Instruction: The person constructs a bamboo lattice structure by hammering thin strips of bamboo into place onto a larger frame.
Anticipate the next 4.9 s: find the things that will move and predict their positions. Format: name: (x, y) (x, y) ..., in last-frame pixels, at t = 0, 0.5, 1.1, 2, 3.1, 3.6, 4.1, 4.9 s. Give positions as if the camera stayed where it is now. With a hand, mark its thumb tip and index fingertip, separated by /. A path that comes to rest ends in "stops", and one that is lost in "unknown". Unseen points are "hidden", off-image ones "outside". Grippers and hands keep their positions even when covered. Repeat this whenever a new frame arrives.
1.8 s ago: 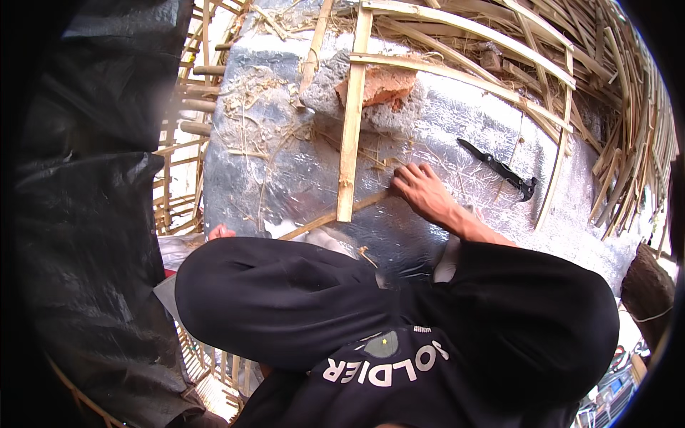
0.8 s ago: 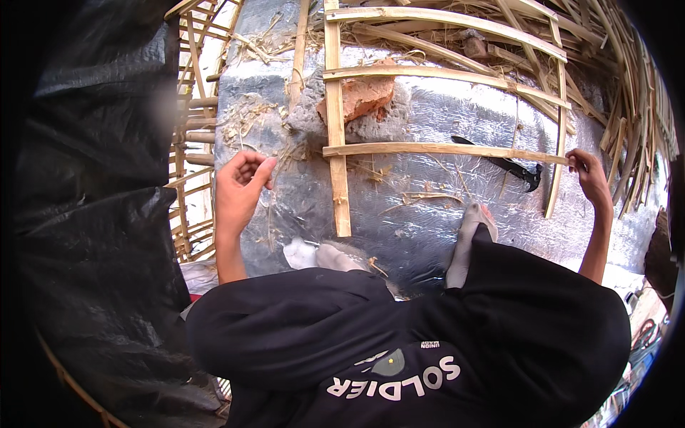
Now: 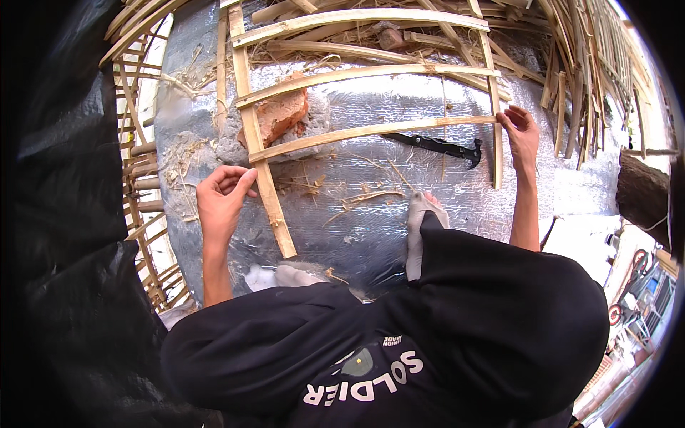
thin bamboo strip: (375, 128) (375, 129) (376, 128) (376, 92) (377, 74) (375, 75) (371, 76) (364, 78)
small metal nail: hidden hidden hidden (250, 140) (255, 134) (249, 131) (246, 124) (248, 132)
left hand: (253, 172)/(250, 174) (249, 164)/(250, 160) (249, 164)/(250, 150) (247, 142)/(248, 141) (255, 141)/(251, 140) (248, 136)/(245, 130) (251, 128)/(249, 119) (246, 135)/(241, 130)
right hand: (498, 115)/(508, 108) (504, 115)/(499, 115) (504, 115)/(499, 114) (518, 59)/(517, 59) (507, 31)/(505, 30) (508, 33)/(508, 33) (504, 33)/(504, 34) (500, 32)/(502, 35)

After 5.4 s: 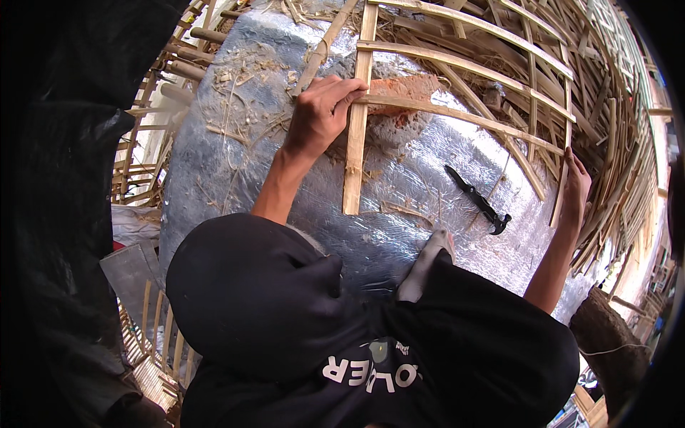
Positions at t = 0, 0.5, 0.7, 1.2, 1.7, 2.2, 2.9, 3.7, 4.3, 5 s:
black multi-tool hammer: (481, 201) (480, 199) (478, 202) (476, 202) (474, 198) (473, 196) (467, 192) (478, 188) (466, 190) (434, 164)
right hand: (570, 149)/(568, 151) (473, 204)/(493, 192) (470, 212)/(483, 199) (482, 224)/(502, 222) (490, 216)/(496, 221) (478, 216)/(491, 204) (472, 212)/(481, 211) (498, 192)/(500, 205) (473, 185)/(486, 199) (413, 151)/(465, 117)

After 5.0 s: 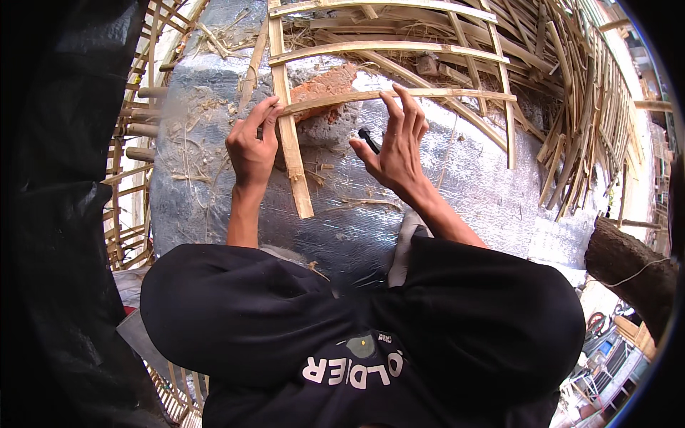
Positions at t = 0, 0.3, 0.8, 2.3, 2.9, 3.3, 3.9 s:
black multi-tool hammer: (375, 147) (365, 184) (364, 184) (372, 187) stops
right hand: (348, 142)/(386, 92) (413, 135)/(441, 120) (375, 193)/(396, 162) (511, 97)/(501, 106) (510, 99)/(500, 116) stops

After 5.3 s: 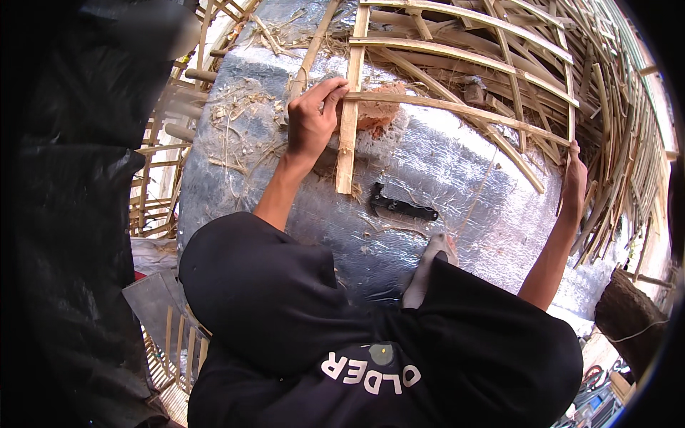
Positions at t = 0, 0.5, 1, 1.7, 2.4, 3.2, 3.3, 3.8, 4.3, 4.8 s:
thin bamboo strip: (469, 110) (466, 112) (469, 112) (467, 111) (468, 114) (467, 118) (464, 116) (459, 120) (469, 120) (469, 119)
left hand: (345, 89)/(345, 80) (346, 96)/(345, 88) (352, 98)/(352, 92) (349, 91)/(347, 81) (355, 86)/(353, 79) (352, 99)/(355, 91) (348, 99)/(352, 92) (338, 110)/(341, 101) (352, 105)/(354, 94) (350, 106)/(354, 96)

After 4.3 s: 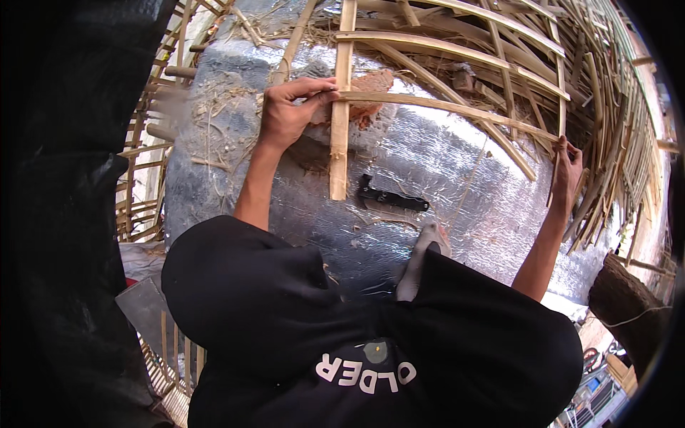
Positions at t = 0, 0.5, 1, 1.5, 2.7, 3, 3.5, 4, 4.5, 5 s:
black multi-tool hammer: (393, 199) (393, 199) (393, 199) (393, 199) (397, 124) (375, 126) (374, 109) (393, 104) (417, 108) (448, 114)
left hand: (334, 97)/(335, 85) (332, 97)/(336, 87) (337, 94)/(337, 88) (336, 95)/(336, 89) (343, 97)/(340, 89) stops
right hand: (562, 136)/(561, 143) (560, 136)/(559, 143) (559, 134)/(561, 142) (438, 187)/(459, 170) (382, 141)/(393, 119) (368, 136)/(376, 110) (369, 123)/(374, 99) (379, 125)/(386, 95) (404, 118)/(410, 109) (426, 124)/(439, 119)

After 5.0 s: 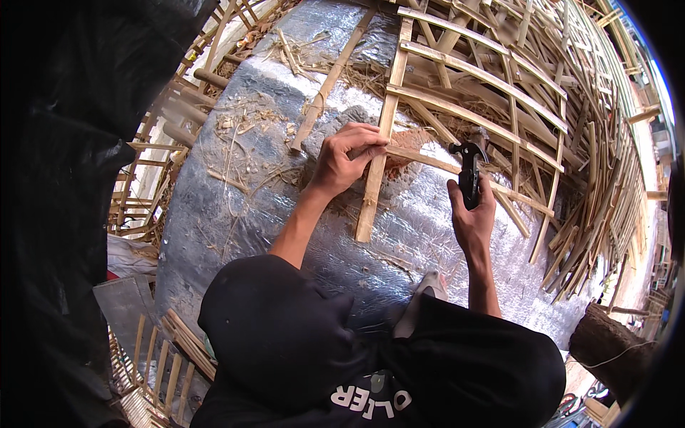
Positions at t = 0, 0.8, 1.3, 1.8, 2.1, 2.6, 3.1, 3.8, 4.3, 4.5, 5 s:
thin bamboo strip: (479, 180) (472, 176) (472, 178) (474, 177) (470, 174) (468, 174) (468, 174) (467, 172) (463, 174) (460, 173) (467, 176)
black multi-tool hammer: (470, 175) (438, 175) (437, 156) (423, 165) (422, 172) (408, 184) (437, 171) (418, 171) (428, 167) (453, 164) (550, 222)
right hand: (451, 182)/(461, 179) (424, 190)/(431, 171) (425, 174)/(432, 153) (413, 183)/(423, 158) (408, 189)/(421, 161) (412, 191)/(410, 163) (425, 187)/(426, 175) (412, 185)/(418, 172) (417, 183)/(422, 172) (434, 178)/(436, 174) (542, 214)/(539, 221)

